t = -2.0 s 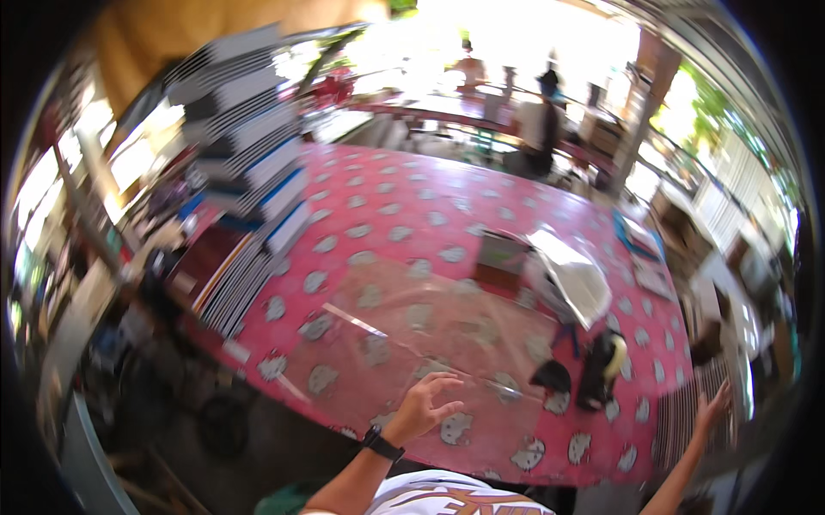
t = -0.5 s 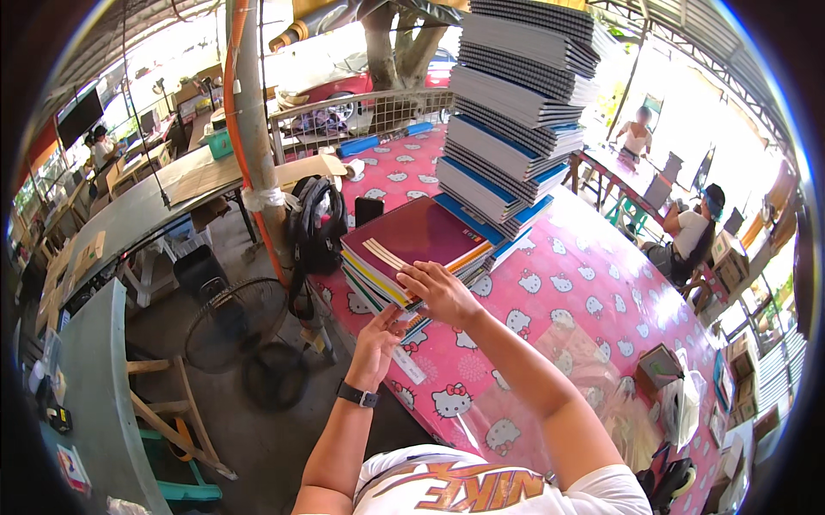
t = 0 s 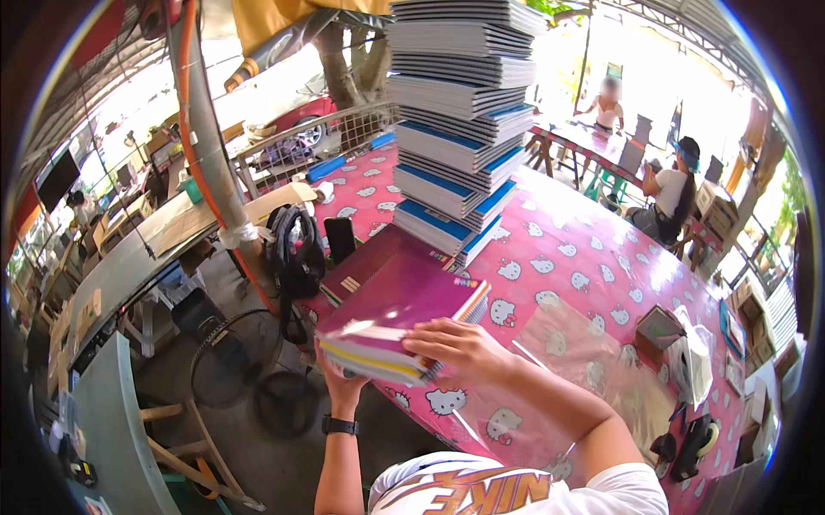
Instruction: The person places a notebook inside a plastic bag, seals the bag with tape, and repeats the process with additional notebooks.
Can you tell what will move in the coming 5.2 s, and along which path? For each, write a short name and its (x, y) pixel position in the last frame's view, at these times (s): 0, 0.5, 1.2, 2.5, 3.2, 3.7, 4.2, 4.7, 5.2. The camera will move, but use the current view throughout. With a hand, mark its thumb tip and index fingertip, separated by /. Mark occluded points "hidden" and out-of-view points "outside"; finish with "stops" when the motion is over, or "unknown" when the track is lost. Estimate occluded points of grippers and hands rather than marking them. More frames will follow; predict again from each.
bundle of spiral notebooks with purple and blue covers: (402, 315) (616, 408) (595, 489) (612, 441) (582, 447) (593, 435) (609, 413) (591, 410) (592, 407)
clear plastic wrapping sheet: (567, 386) (567, 386) (567, 386) (567, 386) (567, 386) (567, 386) (567, 386) (567, 386) (554, 403)
left hand: (366, 361)/(322, 337) (556, 415)/(552, 379) (543, 472)/(548, 459) (555, 455)/(570, 415) (544, 442)/(552, 425) (547, 439)/(556, 417) (577, 421)/(577, 400) (571, 394)/(554, 397) (574, 390)/(557, 393)
right hand: (436, 377)/(407, 341) (645, 464)/(661, 409) (596, 473)/(580, 460) (600, 484)/(623, 459) (572, 475)/(593, 457) (628, 488)/(676, 434) (603, 455)/(617, 437) (622, 445)/(629, 447) (626, 450)/(647, 444)

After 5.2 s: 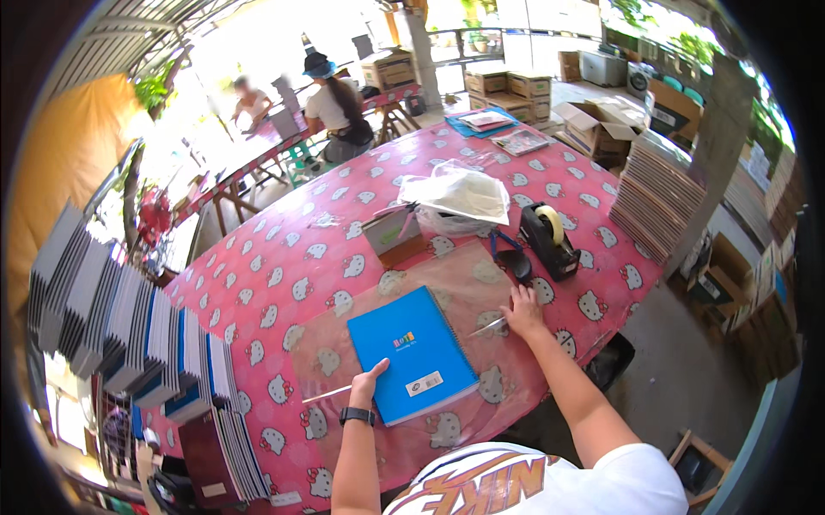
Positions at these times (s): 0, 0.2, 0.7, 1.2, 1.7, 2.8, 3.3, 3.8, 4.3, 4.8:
left hand: (387, 360)/(388, 368) (392, 359)/(392, 368) (382, 357)/(388, 372) (369, 365)/(377, 376) (365, 368)/(371, 376) (415, 369)/(363, 359) (402, 379)/(360, 366) (367, 368)/(373, 364) (370, 373)/(373, 367) (326, 389)/(313, 382)
right hand: (503, 312)/(514, 286) (498, 318)/(511, 291) (515, 304)/(519, 300) (519, 298)/(525, 292) (522, 320)/(526, 313) (455, 351)/(456, 335) (443, 342)/(449, 324) (446, 341)/(446, 325) (439, 352)/(442, 320) unknown

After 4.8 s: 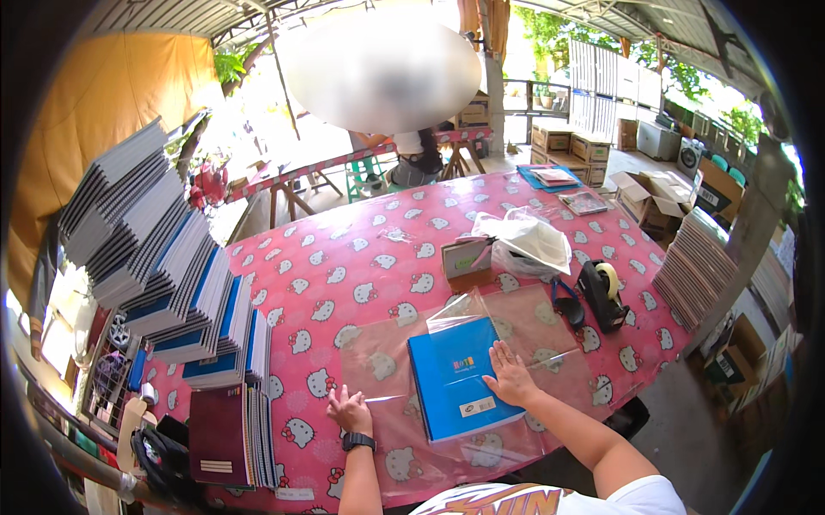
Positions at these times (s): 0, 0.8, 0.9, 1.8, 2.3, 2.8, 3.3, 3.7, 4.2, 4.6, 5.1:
left hand: (359, 397)/(346, 388) (368, 410)/(363, 394) (399, 396)/(387, 378) (405, 420)/(397, 403) (429, 368)/(421, 350) (413, 316)/(401, 319) (404, 372)/(405, 363) (426, 398)/(417, 369) (449, 400)/(448, 372) (468, 386)/(464, 355) (464, 388)/(459, 356)

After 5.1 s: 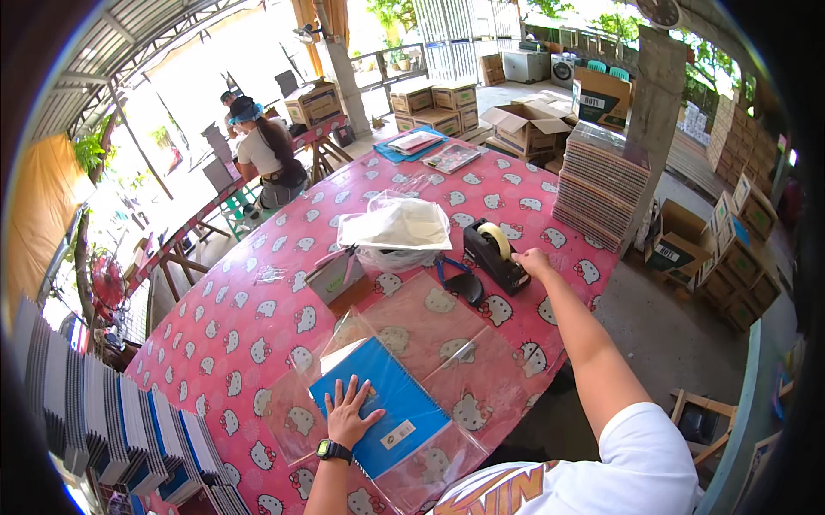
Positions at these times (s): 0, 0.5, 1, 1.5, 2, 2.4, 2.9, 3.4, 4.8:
piece of clear tape: (512, 254) (510, 293) (380, 384) (384, 393) hidden hidden hidden hidden hidden
left hand: (386, 412)/(367, 382) (386, 411)/(367, 381) (392, 408)/(366, 373) (389, 389)/(365, 368) (398, 391)/(374, 368) (371, 443)/(350, 427) (348, 443)/(347, 433) (318, 381)/(310, 375) (328, 380)/(330, 381)
right hand: (515, 257)/(520, 261) (510, 285)/(513, 292) (372, 377)/(381, 382) (392, 400)/(416, 398) (410, 413)/(421, 404) (436, 389)/(437, 380) (432, 387)/(431, 379) (366, 335)/(365, 332) (331, 331)/(335, 330)

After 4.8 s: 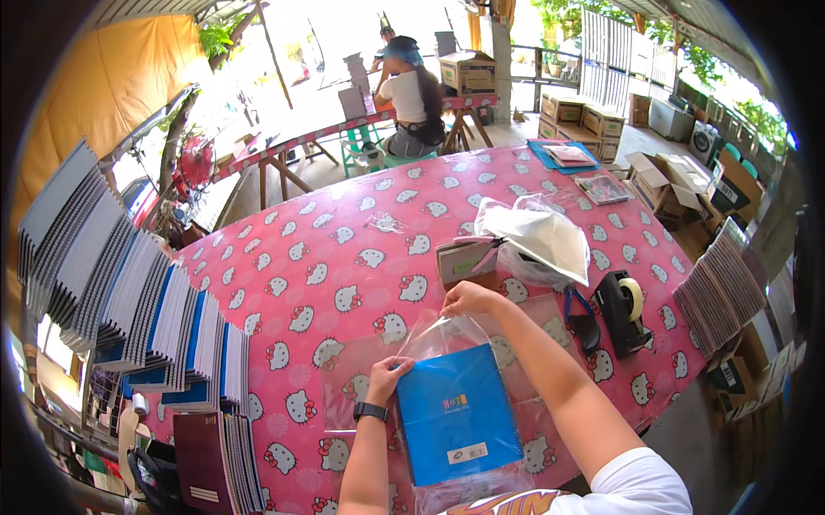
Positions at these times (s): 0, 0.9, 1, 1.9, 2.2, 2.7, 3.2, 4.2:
right hand: (440, 314)/(443, 313) (483, 341)/(481, 341) (474, 344)/(474, 344) (442, 323)/(448, 329) (431, 304)/(439, 309) (435, 303)/(443, 311) (445, 296)/(451, 325) (469, 341)/(474, 344)

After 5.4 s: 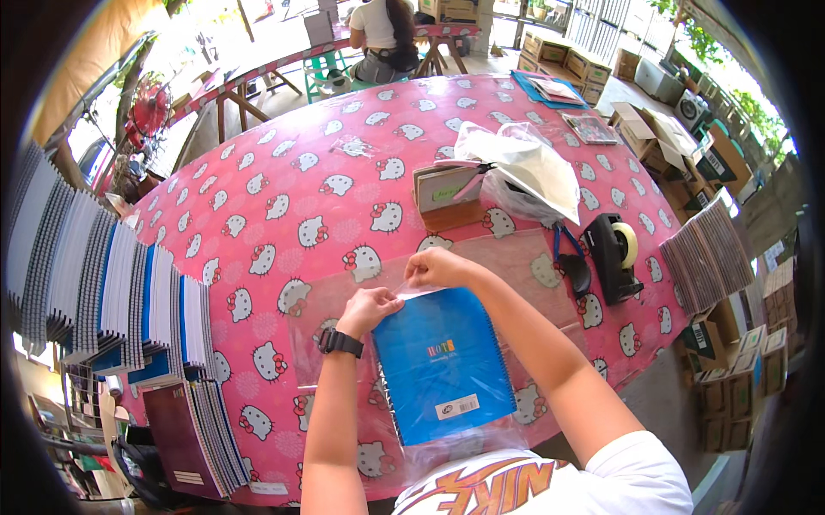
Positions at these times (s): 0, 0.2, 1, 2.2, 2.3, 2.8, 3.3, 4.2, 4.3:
bundle of spiral notebooks with purple and blue covers: (443, 364) (443, 364) (443, 364) (443, 364) (443, 364) (445, 364) (435, 299) (476, 416) (476, 416)
clear plastic wrapping sheet: (443, 370) (448, 373) (445, 380) (454, 375) (454, 375) (448, 392) (436, 286) (486, 410) (487, 409)
piece of clear tape: hidden hidden (631, 273) (444, 307) (450, 309) hidden hidden hidden hidden
left hand: (403, 303)/(394, 303) (399, 306)/(386, 303) (425, 334)/(422, 319) (427, 321)/(416, 291) (432, 322)/(418, 295) (346, 393)/(337, 362) (404, 338)/(365, 291) (410, 420)/(318, 349) (411, 414)/(323, 344)
right hand: (415, 287)/(416, 279) (424, 292)/(424, 291) (637, 277)/(638, 275) (438, 312)/(473, 295) (453, 319)/(486, 301) (532, 355)/(520, 334) (487, 323)/(495, 255) (590, 382)/(622, 281) (598, 382)/(628, 276)

